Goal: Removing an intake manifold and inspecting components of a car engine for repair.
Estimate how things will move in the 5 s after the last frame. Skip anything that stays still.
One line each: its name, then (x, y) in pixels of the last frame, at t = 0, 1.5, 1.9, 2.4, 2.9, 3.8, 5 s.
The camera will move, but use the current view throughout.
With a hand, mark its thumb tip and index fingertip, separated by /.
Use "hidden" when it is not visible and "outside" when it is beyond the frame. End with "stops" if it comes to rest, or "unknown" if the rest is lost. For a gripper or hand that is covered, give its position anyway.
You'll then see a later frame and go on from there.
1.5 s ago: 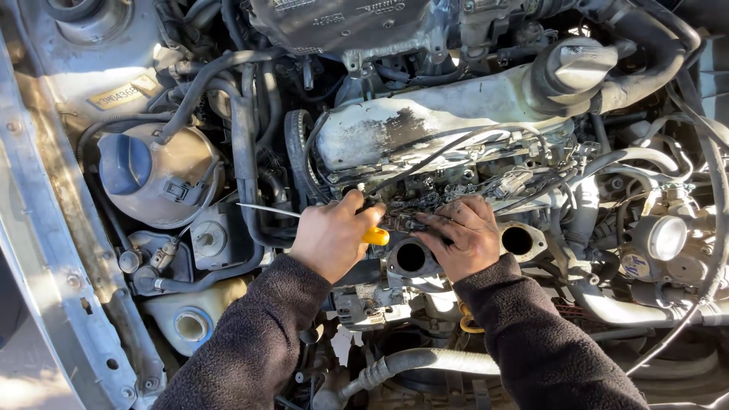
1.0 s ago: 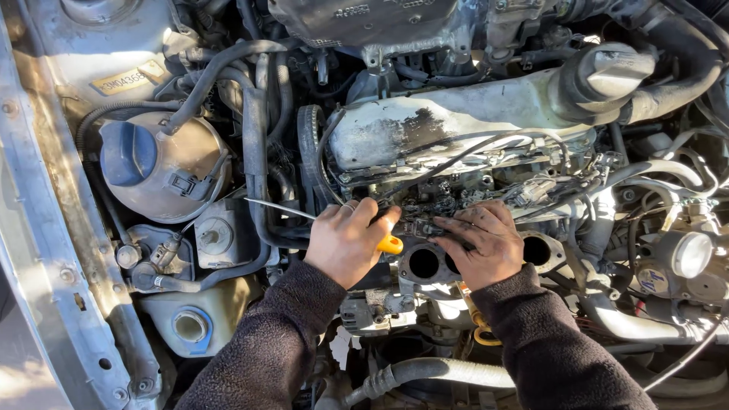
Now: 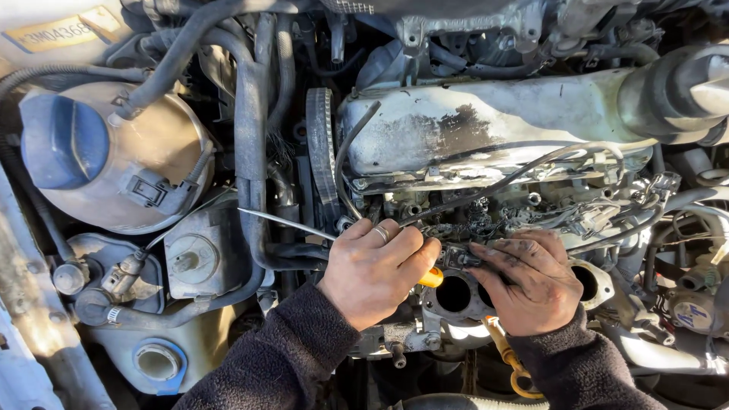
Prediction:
yellow-handled screwdriver: (339, 239) (344, 234) (346, 232) (347, 229) (350, 229) (347, 232) (341, 255)
left hand: (421, 258)/(432, 240) (426, 254)/(436, 230) (418, 264)/(432, 241) (418, 264)/(434, 235) (428, 245)/(430, 239) (427, 246)/(431, 239) (422, 253)/(438, 242)
right hand: (472, 265)/(477, 247) (470, 253)/(478, 247) (467, 257)/(472, 238) (470, 255)/(470, 238) (468, 254)/(474, 242) (473, 249)/(476, 243) (467, 259)/(471, 243)

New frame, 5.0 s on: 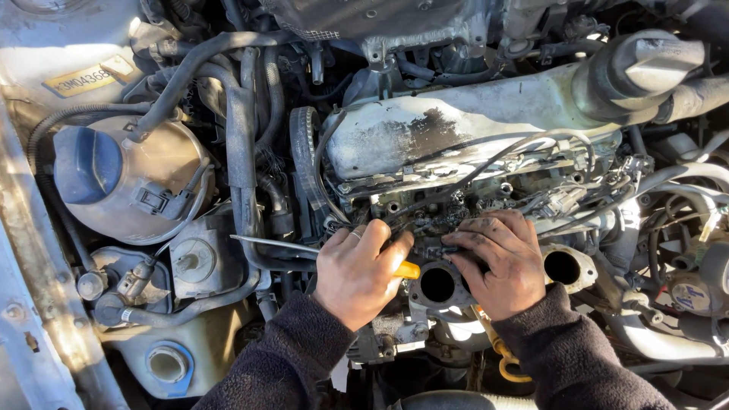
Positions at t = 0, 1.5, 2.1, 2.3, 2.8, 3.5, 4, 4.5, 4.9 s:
yellow-handled screwdriver: (325, 253) (329, 241) (332, 235) (329, 233) (330, 235) (272, 336) (324, 285) (326, 275) (324, 274)
left hand: (400, 247)/(412, 235) (401, 250)/(399, 239) (409, 249)/(406, 236) (407, 250)/(402, 239) (408, 245)/(401, 237) (340, 327)/(308, 283) (289, 314)/(270, 303) (291, 300)/(279, 285) (288, 294)/(285, 285)
right hand: (442, 250)/(445, 235) (455, 251)/(451, 227) (436, 249)/(437, 224) (438, 250)/(437, 225) (437, 246)/(433, 221) (437, 249)/(431, 219) stops

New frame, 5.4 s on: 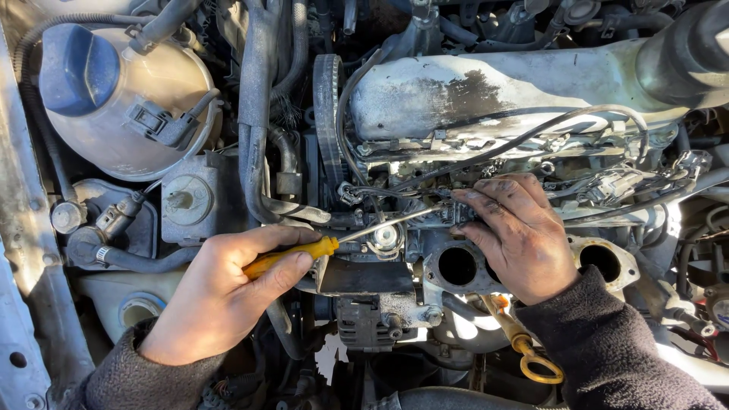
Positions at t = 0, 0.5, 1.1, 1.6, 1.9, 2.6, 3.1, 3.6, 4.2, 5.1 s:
yellow-handled screwdriver: (336, 241) (343, 244) (366, 263) (403, 268) (409, 268) (409, 257) (356, 235) (385, 247) (361, 246) (346, 236)
left hand: (306, 266)/(319, 245) (312, 270)/(320, 254) (343, 304)/(349, 276) (379, 319)/(396, 272) (384, 320)/(400, 266) (380, 322)/(390, 290) (316, 268)/(345, 252) (364, 295)/(384, 272) (327, 283)/(361, 246) (332, 255)/(340, 233)

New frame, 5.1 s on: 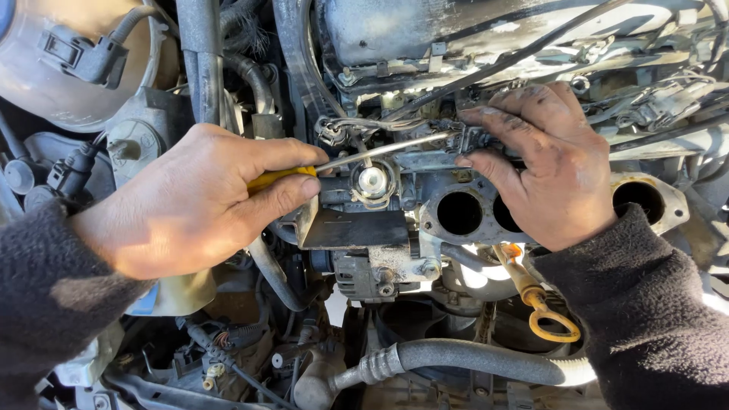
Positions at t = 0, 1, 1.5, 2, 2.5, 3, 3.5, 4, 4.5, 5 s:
yellow-handled screwdriver: (325, 167) (487, 124) (493, 134) (495, 132) (491, 123) (495, 122) (500, 77) (486, 69) (442, 106) (463, 111)
left hand: (304, 190)/(320, 166) (417, 152)/(435, 120) (420, 150)/(437, 123) (420, 148)/(428, 117) (417, 142)/(429, 116) (429, 138)/(430, 113) (429, 112)/(427, 96) (418, 118)/(416, 80) (393, 144)/(367, 153) (402, 151)/(397, 132)
right hand: (460, 160)/(469, 116) (461, 163)/(469, 114) (460, 165)/(474, 126) (463, 164)/(475, 124) (465, 164)/(482, 125) (466, 164)/(479, 125) (460, 172)/(462, 131) (465, 152)/(466, 107) (453, 165)/(460, 124) (455, 174)/(461, 136)

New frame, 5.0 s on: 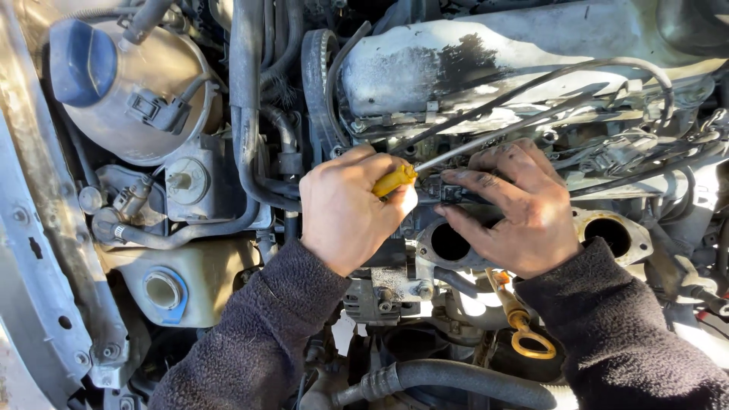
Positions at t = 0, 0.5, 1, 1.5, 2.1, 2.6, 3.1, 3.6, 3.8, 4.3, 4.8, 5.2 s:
yellow-handled screwdriver: (450, 155) (475, 143) (511, 161) (472, 145) (403, 148) (452, 179) (436, 193) (433, 181) (422, 175) (410, 171) (416, 173) (417, 199)
black injector wiring harness: (599, 187) (599, 187) (613, 183) (629, 178) (564, 195) (573, 177) (559, 160) (555, 143) (563, 132) (557, 119) (570, 132) (549, 155)
left hand: (399, 188)/(395, 172) (425, 189)/(427, 159) (425, 168)/(452, 141) (399, 146)/(415, 128) (392, 194)/(380, 164) (429, 222)/(418, 198) (429, 233)/(412, 217) (432, 229)/(407, 217) (417, 232)/(392, 219) (409, 230)/(386, 215) (411, 232)/(388, 221) (417, 235)/(395, 230)
right hand: (446, 208)/(449, 176) (449, 206)/(452, 179) (475, 176)/(493, 147) (510, 143)/(517, 125) (527, 212)/(531, 144) (579, 185)/(581, 131) (584, 164)/(605, 131) (607, 168)/(624, 141) (645, 142)/(668, 121) (648, 162)/(670, 138) (633, 175)/(658, 154) (604, 171)/(643, 138)

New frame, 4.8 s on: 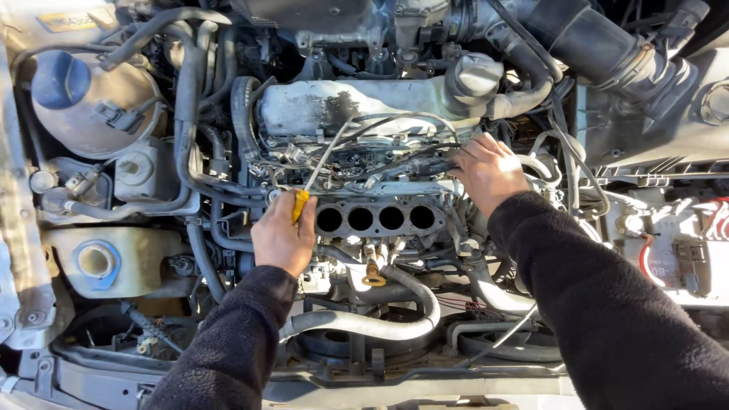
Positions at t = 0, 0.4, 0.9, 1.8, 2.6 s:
yellow-handled screwdriver: (319, 166) (321, 184) (357, 207) (343, 191) outside
black injector wiring harness: (424, 151) (414, 166) (392, 161) (400, 156) (400, 156)
left hand: (316, 204)/(302, 200) (320, 206)/(307, 207) (330, 229)/(317, 221) (326, 208)/(314, 208) outside
right hand: (446, 171)/(454, 159) (427, 167)/(442, 148) (381, 176)/(393, 164) (446, 274)/(469, 236) outside

